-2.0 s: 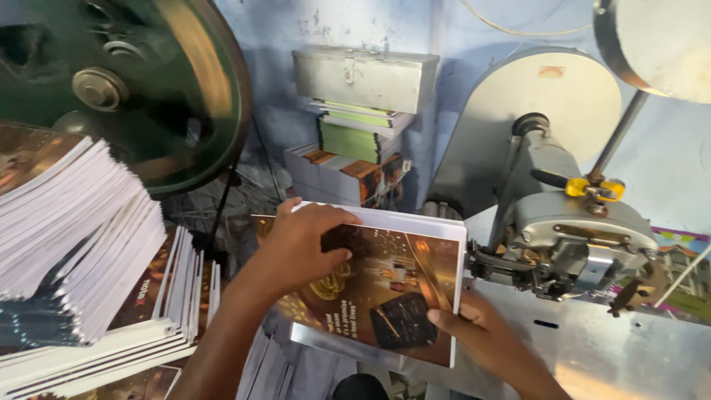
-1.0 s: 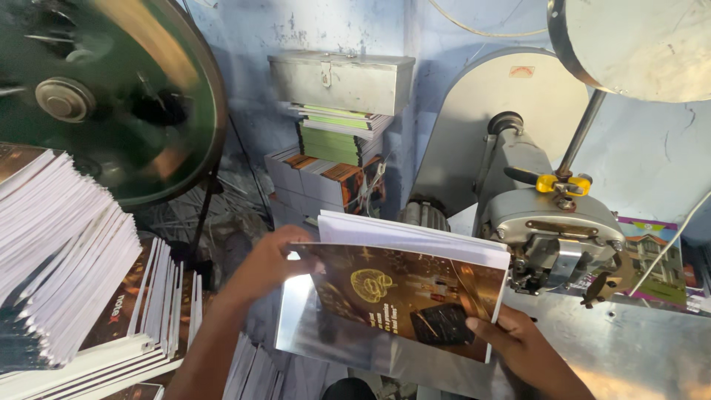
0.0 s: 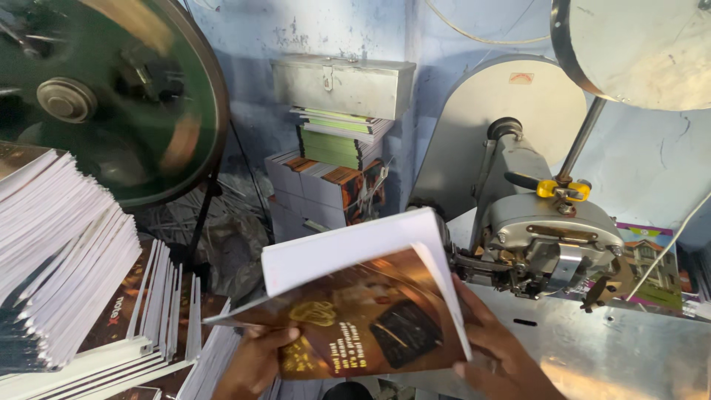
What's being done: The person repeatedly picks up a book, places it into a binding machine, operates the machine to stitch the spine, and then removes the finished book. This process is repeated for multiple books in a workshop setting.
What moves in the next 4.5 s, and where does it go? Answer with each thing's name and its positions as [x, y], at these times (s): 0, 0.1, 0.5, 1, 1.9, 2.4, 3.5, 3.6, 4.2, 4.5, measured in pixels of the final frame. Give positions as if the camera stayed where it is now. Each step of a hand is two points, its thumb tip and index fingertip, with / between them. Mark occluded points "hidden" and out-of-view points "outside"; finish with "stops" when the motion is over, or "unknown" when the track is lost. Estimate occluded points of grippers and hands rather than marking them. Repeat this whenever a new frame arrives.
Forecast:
brown noteX notebook: [353, 311] [342, 312] [313, 312] [267, 288] [322, 309] [348, 323] [459, 340] [467, 342] [478, 345] [481, 345]
left hand: [295, 332]/[292, 304] [283, 336]/[282, 305] [239, 342]/[246, 322] [68, 335]/[179, 315] [262, 257]/[268, 255] [295, 263]/[286, 264] [396, 280]/[380, 286] [402, 281]/[386, 287] [412, 283]/[396, 281] [413, 292]/[411, 273]
right hand: [459, 364]/[435, 324] [462, 376]/[431, 336] [421, 364]/[409, 347] [354, 344]/[339, 334] [388, 284]/[383, 288] [414, 289]/[428, 315] [543, 317]/[561, 332] [548, 315]/[579, 308] [558, 322]/[558, 293] [559, 323]/[559, 291]

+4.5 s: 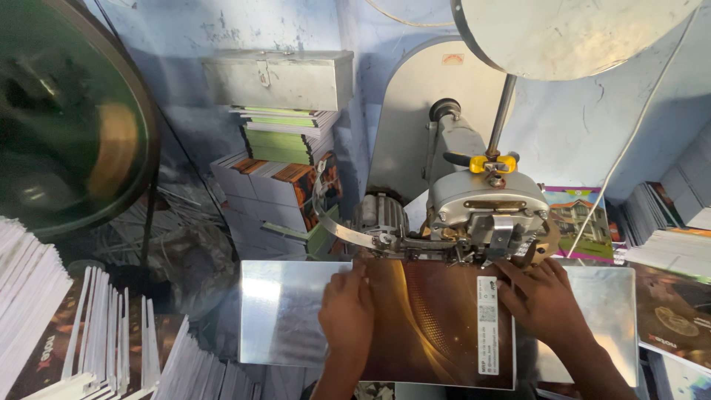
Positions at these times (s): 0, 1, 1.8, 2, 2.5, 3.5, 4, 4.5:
brown noteX notebook: [433, 322] [480, 323] [517, 323] [523, 323] [532, 323] [570, 328] [632, 323] [691, 293]
left hand: [365, 282]/[361, 264] [412, 290]/[414, 276] [443, 300]/[451, 274] [448, 303]/[455, 273] [457, 303]/[462, 272] [505, 346]/[491, 289] [608, 370]/[583, 313] outside/[646, 283]
right hand: [502, 289]/[500, 259] [508, 289]/[508, 260] [497, 279]/[498, 262] [503, 276]/[501, 261] [511, 277]/[512, 261] [564, 300]/[559, 243] [639, 314]/[638, 271] outside

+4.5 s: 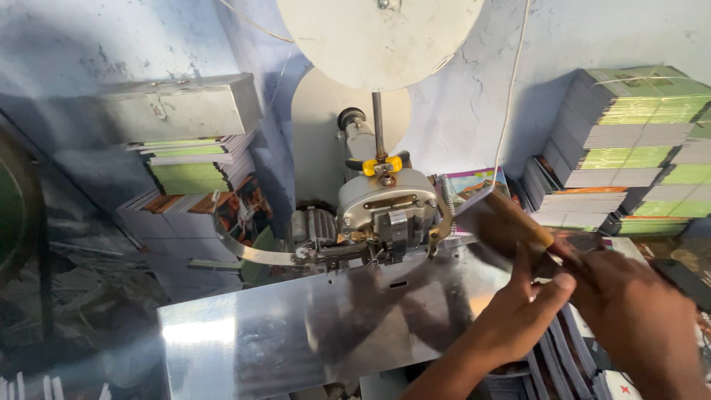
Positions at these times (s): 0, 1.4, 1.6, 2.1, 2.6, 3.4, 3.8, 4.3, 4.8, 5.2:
brown noteX notebook: [544, 250] [554, 247] [574, 257] [617, 298] [568, 297] [571, 270] [571, 270] [571, 270] hidden hidden
left hand: [564, 280]/[519, 248] [489, 249]/[481, 230] [507, 258]/[507, 247] [463, 291]/[454, 268] [457, 295]/[446, 272] [453, 301]/[440, 271] [416, 311]/[408, 286] [331, 329]/[323, 305] [213, 357]/[193, 332] [14, 399]/outside
right hand: [566, 277]/[577, 258] [601, 348]/[604, 332] [605, 358]/[610, 344] [656, 362]/[654, 360] [582, 340]/[581, 337] [502, 295]/[519, 270] [432, 317]/[438, 283] [350, 329]/[338, 301] [276, 311]/[274, 276] [274, 313]/[275, 278]

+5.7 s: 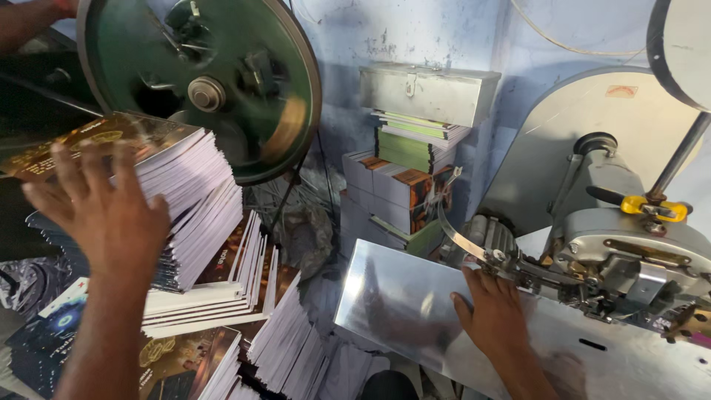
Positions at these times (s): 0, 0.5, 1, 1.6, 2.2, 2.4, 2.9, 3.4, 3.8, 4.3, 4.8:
brown noteX notebook: [94, 144] [103, 153] [139, 180] [203, 211] [368, 287] [402, 306] [455, 327] [460, 329] [434, 328] [384, 309] [345, 282]
left hand: [153, 202]/[119, 155] [121, 199]/[121, 183] [191, 235]/[194, 206] [266, 309]/[277, 275] [335, 252]/[327, 202] [375, 253]/[379, 203] [417, 274]/[424, 255] [367, 280]/[372, 268] [351, 326]/[357, 310] [306, 325]/[313, 304] [200, 282]/[263, 281]
right hand: [455, 297]/[467, 267] [454, 297]/[466, 267] [355, 258]/[346, 256] [288, 239]/[274, 227] [431, 305]/[418, 291] [458, 324]/[445, 311] [507, 347]/[500, 322] [525, 360]/[512, 338] [511, 339]/[505, 315] [487, 384]/[474, 338] [417, 347]/[400, 326]

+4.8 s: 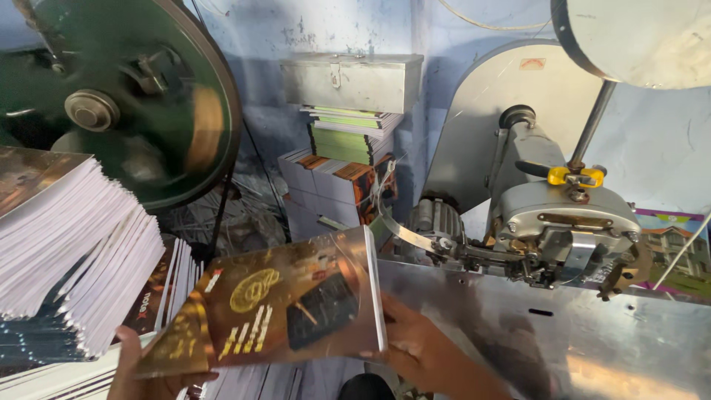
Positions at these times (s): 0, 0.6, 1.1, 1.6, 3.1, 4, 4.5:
brown noteX notebook: [278, 306] [333, 298] [353, 309] [367, 315] [483, 329] [486, 331] [498, 333]
left hand: [120, 332]/[200, 313] [260, 259]/[266, 260] [298, 260]/[290, 266] [314, 265]/[304, 267] [414, 281]/[403, 248] [417, 283]/[405, 251] [429, 282]/[423, 257]
right hand: [369, 353]/[351, 333] [397, 291]/[388, 290] [415, 283]/[417, 298] [433, 291]/[442, 304] [557, 307]/[599, 283] [562, 318]/[575, 276] [575, 319]/[591, 275]

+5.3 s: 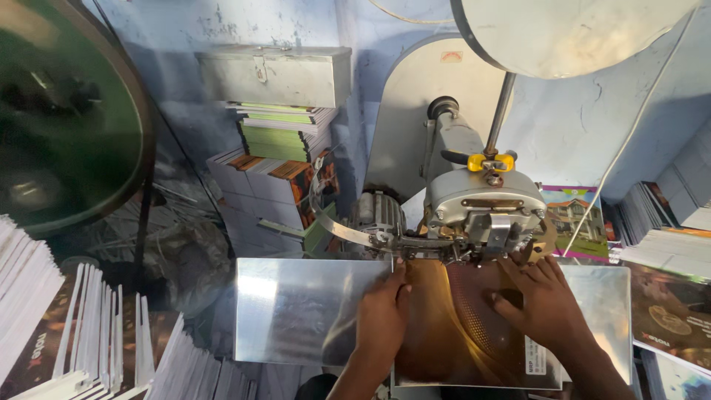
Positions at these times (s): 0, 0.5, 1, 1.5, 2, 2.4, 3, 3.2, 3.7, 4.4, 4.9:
brown noteX notebook: [477, 323] [480, 324] [512, 324] [533, 326] [536, 326] [557, 325] [634, 313] [665, 312] outside [691, 299] outside
left hand: [406, 287]/[402, 263] [410, 288]/[408, 263] [439, 297]/[441, 273] [458, 299]/[458, 274] [463, 305]/[463, 274] [501, 336]/[475, 275] [622, 344]/[568, 290] [698, 343]/[622, 286] [696, 301]/[707, 298] [618, 268]/[633, 250] [653, 284]/[639, 256]
right hand: [495, 300]/[503, 258] [493, 296]/[508, 256] [476, 288]/[493, 260] [496, 287]/[513, 252] [513, 298]/[521, 267] [545, 297]/[544, 253] [633, 290]/[632, 274] [689, 322]/[690, 288] [650, 363]/[685, 299] outside outside

